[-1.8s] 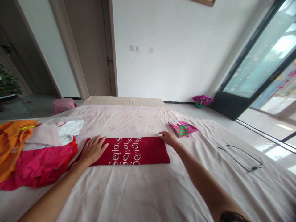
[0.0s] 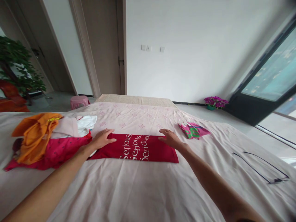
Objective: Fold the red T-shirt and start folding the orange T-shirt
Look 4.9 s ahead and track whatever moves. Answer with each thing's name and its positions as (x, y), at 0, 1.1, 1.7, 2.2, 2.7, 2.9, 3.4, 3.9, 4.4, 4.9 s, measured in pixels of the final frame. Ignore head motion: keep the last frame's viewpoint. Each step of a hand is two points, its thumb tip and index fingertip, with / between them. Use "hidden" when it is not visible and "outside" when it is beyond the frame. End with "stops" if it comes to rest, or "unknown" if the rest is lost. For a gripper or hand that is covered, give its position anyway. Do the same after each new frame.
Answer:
red T-shirt with white lettering: (135, 147) (136, 130) (137, 143) stops
left hand: (114, 139)/(114, 131) (106, 136)/(115, 132) (98, 155)/(107, 156) (132, 144)/(133, 136) (133, 147)/(137, 141) (135, 152)/(139, 150) (137, 155)/(139, 154) (137, 152)/(137, 154) (134, 146)/(136, 146) (134, 148)/(137, 140)
right hand: (160, 139)/(159, 132) (166, 132)/(162, 131) (177, 149)/(170, 147) (167, 134)/(168, 131) (168, 133)/(166, 132) (159, 136)/(159, 137) (148, 138)/(148, 139) (156, 147)/(154, 138) (175, 136)/(175, 132) (167, 135)/(170, 133)

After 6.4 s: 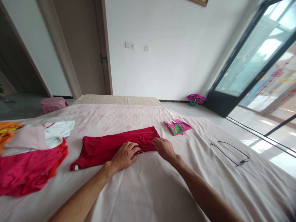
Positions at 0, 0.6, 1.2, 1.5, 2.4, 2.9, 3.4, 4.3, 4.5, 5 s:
red T-shirt with white lettering: (118, 144) (118, 144) (118, 144) (118, 144) (118, 144) (118, 145) (115, 146) (109, 147) stops
right hand: (154, 143)/(154, 145) (149, 141)/(150, 142) (153, 137)/(152, 138) (156, 132)/(159, 129) (153, 133)/(157, 134) (155, 135)/(154, 132) (144, 133)/(143, 133) (126, 134)/(125, 133) (122, 133)/(119, 134) (129, 141)/(129, 133)

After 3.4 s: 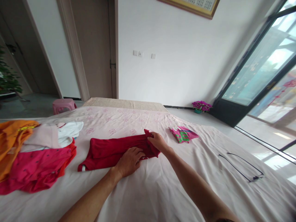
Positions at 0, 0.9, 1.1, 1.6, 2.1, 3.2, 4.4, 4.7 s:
red T-shirt with white lettering: (122, 150) (116, 151) (114, 152) (113, 152) (113, 153) (115, 152) (115, 150) (115, 150)
left hand: (139, 162)/(145, 156) (138, 164)/(143, 164) (142, 178)/(144, 180) (127, 146)/(126, 139) (120, 145)/(118, 138) (121, 161)/(121, 142) (116, 158)/(120, 156) (123, 157)/(121, 159)
right hand: (149, 139)/(148, 138) (132, 139)/(131, 138) (128, 138)/(125, 138) (135, 146)/(134, 138) (134, 149)/(133, 141) (130, 161)/(129, 158) (139, 145)/(140, 140) (139, 145)/(141, 140)

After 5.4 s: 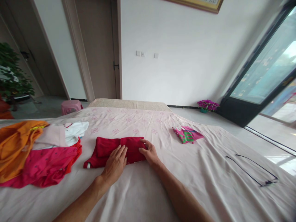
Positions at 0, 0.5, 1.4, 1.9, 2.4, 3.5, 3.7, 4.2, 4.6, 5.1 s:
red T-shirt with white lettering: (118, 150) (130, 152) (122, 150) (118, 152) (118, 153) (120, 154) stops
left hand: (125, 156)/(128, 148) (140, 160)/(144, 149) (119, 144)/(117, 141) (110, 148)/(107, 141) unknown
right hand: (140, 149)/(139, 140) (147, 142)/(146, 133) (121, 162)/(115, 159) (130, 164)/(123, 149) (133, 163)/(123, 154) (126, 162)/(124, 147) (127, 161)/(125, 147) (130, 154)/(131, 144) (130, 156)/(131, 143) (130, 158)/(131, 142)

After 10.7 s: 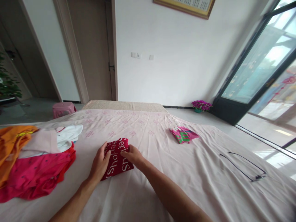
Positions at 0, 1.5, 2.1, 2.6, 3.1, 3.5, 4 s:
red T-shirt with white lettering: (117, 158) hidden (185, 131) stops
orange T-shirt: (11, 146) (11, 146) (11, 146) outside outside (138, 147) (142, 146)
left hand: (108, 150)/(107, 142) (108, 152)/(108, 145) (103, 149)/(105, 141) (18, 154)/outside (54, 151)/(58, 146) (114, 147)/(117, 146) (127, 149)/(125, 138)

